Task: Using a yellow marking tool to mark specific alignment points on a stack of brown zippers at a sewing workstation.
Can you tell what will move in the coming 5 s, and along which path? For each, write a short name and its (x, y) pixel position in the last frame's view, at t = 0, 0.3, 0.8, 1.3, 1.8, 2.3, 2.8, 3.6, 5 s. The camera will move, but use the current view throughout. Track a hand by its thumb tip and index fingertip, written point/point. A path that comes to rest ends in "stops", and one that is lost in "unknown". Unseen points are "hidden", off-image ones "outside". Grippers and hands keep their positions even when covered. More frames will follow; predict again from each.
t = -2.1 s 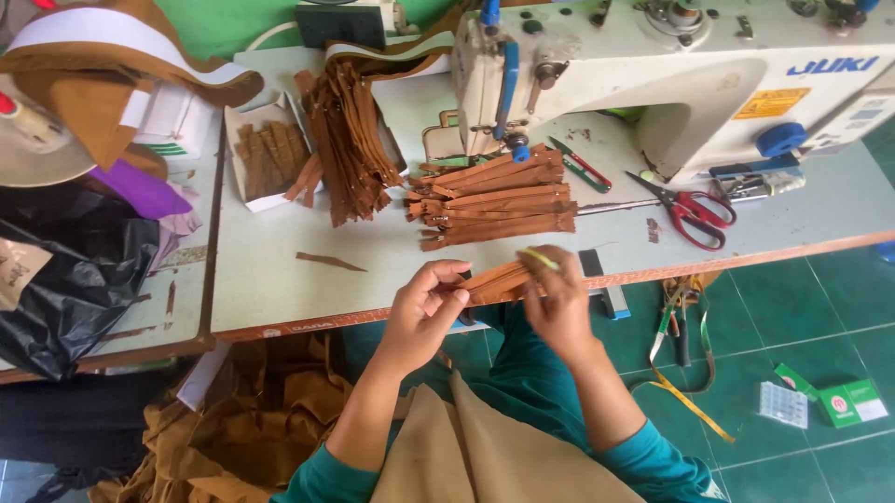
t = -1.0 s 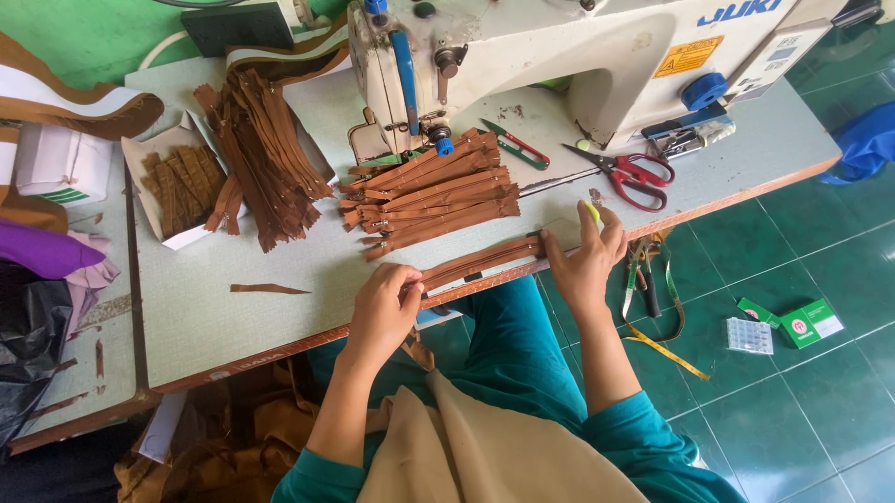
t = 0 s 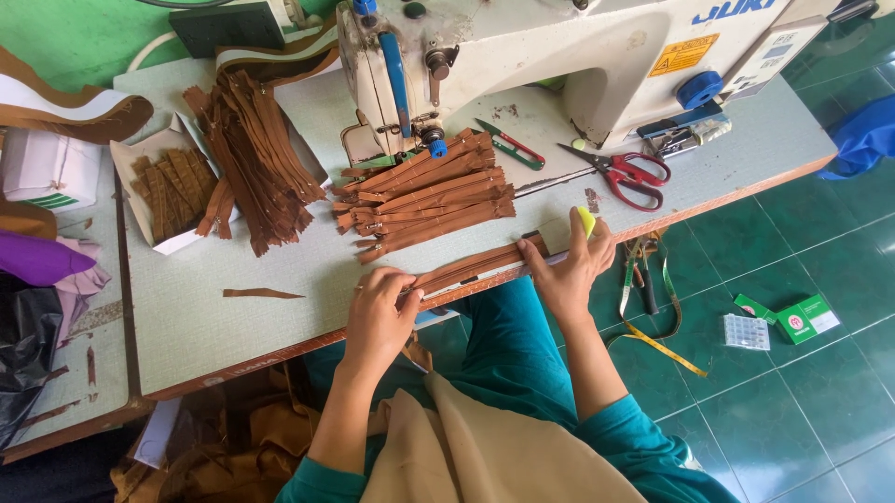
yellow tailor's chalk: (586, 221) (588, 221) (603, 228) (567, 244) (531, 235) (519, 224) (529, 244) hidden (473, 252)
left hand: (419, 295)/(413, 282) (410, 296)/(402, 281) (518, 265)/(526, 247) (519, 270)/(524, 251) (517, 269)/(525, 251) (513, 269)/(523, 254) (513, 270)/(523, 253) (512, 271)/(523, 254) (456, 281)/(467, 270)
right hand: (518, 243)/(573, 212) (518, 243)/(574, 211) (595, 242)/(580, 227) (570, 266)/(542, 250) (538, 241)/(532, 218) (524, 232)/(520, 209) (534, 249)/(530, 228) (551, 273)/(527, 246) (479, 257)/(476, 237)

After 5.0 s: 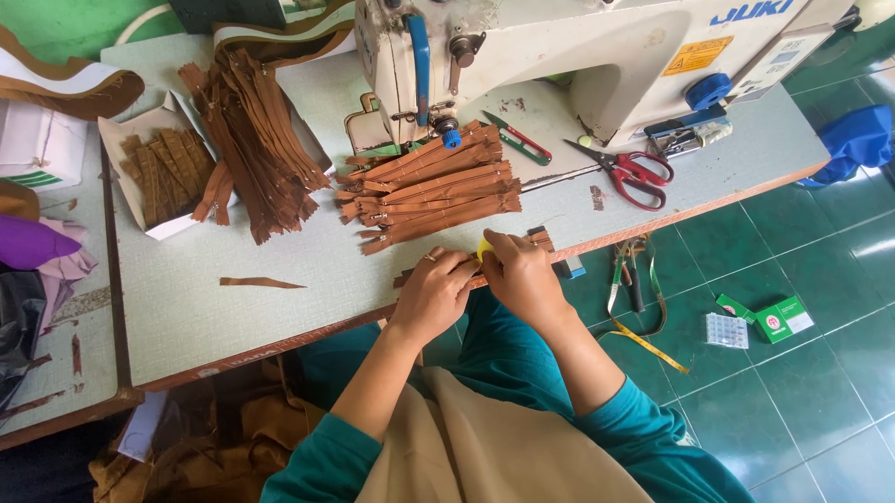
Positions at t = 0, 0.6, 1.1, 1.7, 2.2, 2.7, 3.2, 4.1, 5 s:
yellow tailor's chalk: (484, 249) (496, 263) (503, 269) (500, 271) (498, 272) (467, 254) (473, 250) (509, 237) (542, 287)
left hand: (466, 278)/(478, 267) (464, 276)/(478, 268) (467, 279)/(480, 271) (459, 280)/(472, 272) (447, 285)/(464, 276) stops
right hand: (490, 254)/(487, 234) (499, 268)/(501, 247) (502, 272)/(500, 255) (514, 306)/(489, 262) (502, 272)/(485, 243) (472, 256)/(464, 240) (476, 251)/(475, 236) (519, 239)/(517, 212) (542, 291)/(532, 242)

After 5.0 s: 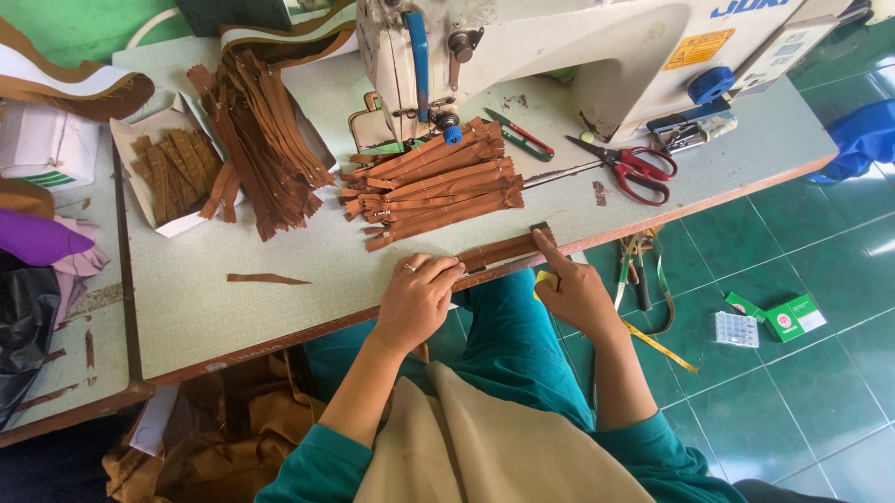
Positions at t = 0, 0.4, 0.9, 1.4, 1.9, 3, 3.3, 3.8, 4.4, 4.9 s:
yellow tailor's chalk: (544, 282) (537, 285) (512, 292) (487, 298) (485, 294) (486, 295) (486, 295) (487, 293) (445, 262) (431, 262)
left hand: (448, 279)/(465, 271) (448, 280)/(464, 271) (449, 278)/(462, 272) (397, 283)/(411, 275) (416, 282)/(424, 275) (421, 279)/(425, 273) stops
right hand: (544, 286)/(533, 237) (540, 290)/(528, 234) (493, 314)/(467, 265) (492, 311)/(469, 267) (491, 308)/(468, 266) (492, 309)/(470, 266) (491, 307)/(468, 266) (489, 302)/(466, 264) (450, 265)/(445, 247) (437, 263)/(428, 248)

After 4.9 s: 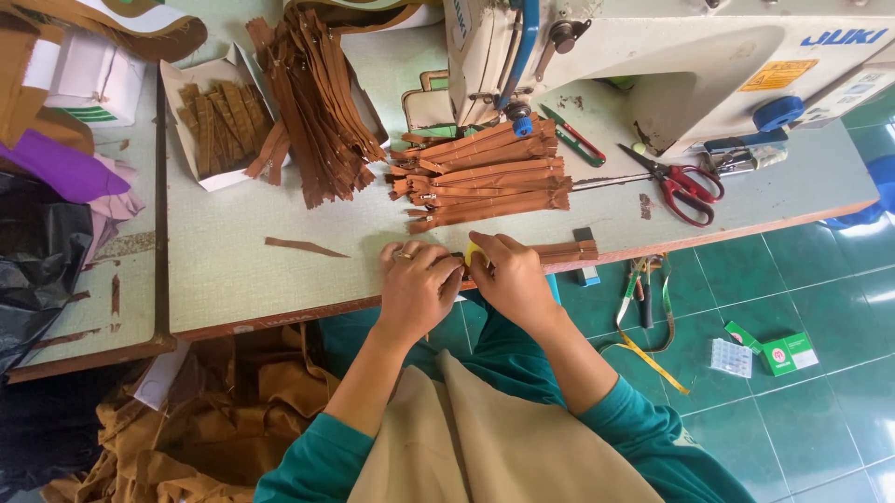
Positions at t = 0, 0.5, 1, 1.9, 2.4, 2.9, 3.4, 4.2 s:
yellow tailor's chalk: (473, 253) (474, 252) (479, 260) (484, 274) (605, 230) (614, 214) (644, 206) (634, 219)
left hand: (459, 264)/(462, 263) (460, 262)/(461, 262) (461, 263)/(462, 263) (464, 266)/(463, 264) (467, 285)/(463, 270) (466, 257)/(462, 254) (471, 264)/(458, 241) (452, 253)/(452, 238)
right hand: (479, 254)/(472, 238) (482, 250)/(475, 235) (485, 261)/(479, 244) (487, 273)/(487, 273) (587, 266)/(596, 233) (598, 238)/(611, 214) (606, 225)/(637, 202) (591, 240)/(629, 218)

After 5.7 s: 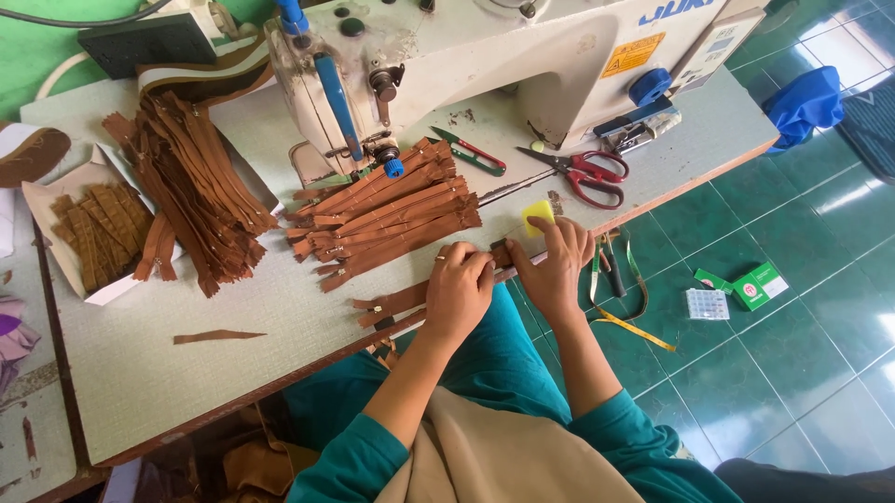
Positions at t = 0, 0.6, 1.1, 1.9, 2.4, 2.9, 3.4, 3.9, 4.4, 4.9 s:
yellow tailor's chalk: (537, 217) (501, 245) (512, 244) (525, 245) (501, 258) hidden hidden hidden (471, 264) (446, 271)
left hand: (491, 264)/(492, 261) (494, 265)/(495, 257) (493, 265)/(493, 259) (494, 265)/(493, 259) (493, 266)/(492, 260) (488, 266)/(491, 259) (439, 288)/(444, 281) stops
right hand: (513, 242)/(532, 221) (504, 254)/(499, 232) (513, 254)/(514, 231) (526, 255)/(527, 231) (508, 269)/(502, 252) (525, 283)/(505, 257) (526, 285)/(505, 256) (526, 283)/(503, 253) (479, 269)/(474, 239) (449, 272)/(439, 248)

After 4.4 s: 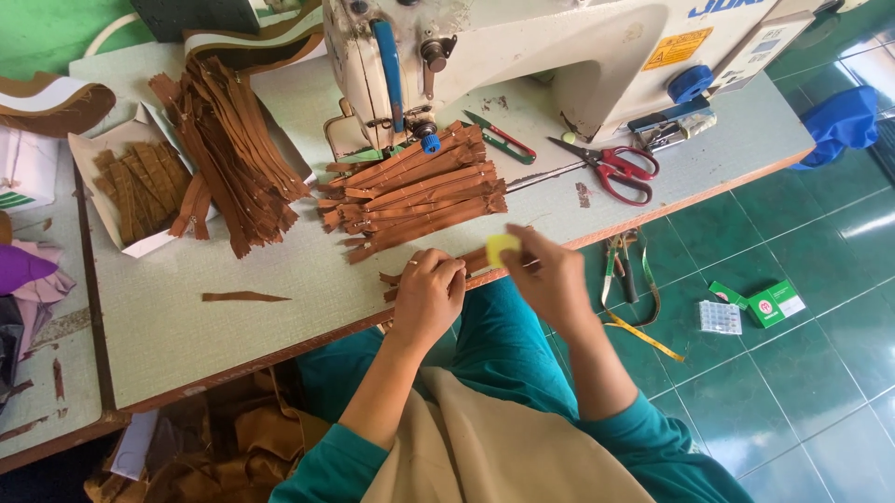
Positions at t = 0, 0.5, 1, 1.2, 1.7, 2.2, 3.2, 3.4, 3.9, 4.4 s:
yellow tailor's chalk: (501, 249) (474, 254) (471, 249) (487, 255) (475, 264) (473, 264) (469, 263) (459, 262) (455, 254) (457, 270)
left hand: (463, 271)/(463, 267) (464, 273)/(464, 266) (464, 272)/(464, 267) (461, 270)/(463, 266) (463, 269)/(464, 266) (464, 271)/(464, 267) (445, 278)/(447, 274) stops
right hand: (508, 254)/(506, 224) (477, 255)/(470, 230) (473, 251)/(470, 231) (492, 255)/(488, 235) (479, 266)/(475, 249) (544, 265)/(524, 244) (468, 263)/(475, 258) (459, 258)/(452, 246) (461, 251)/(457, 236) (463, 269)/(457, 255)

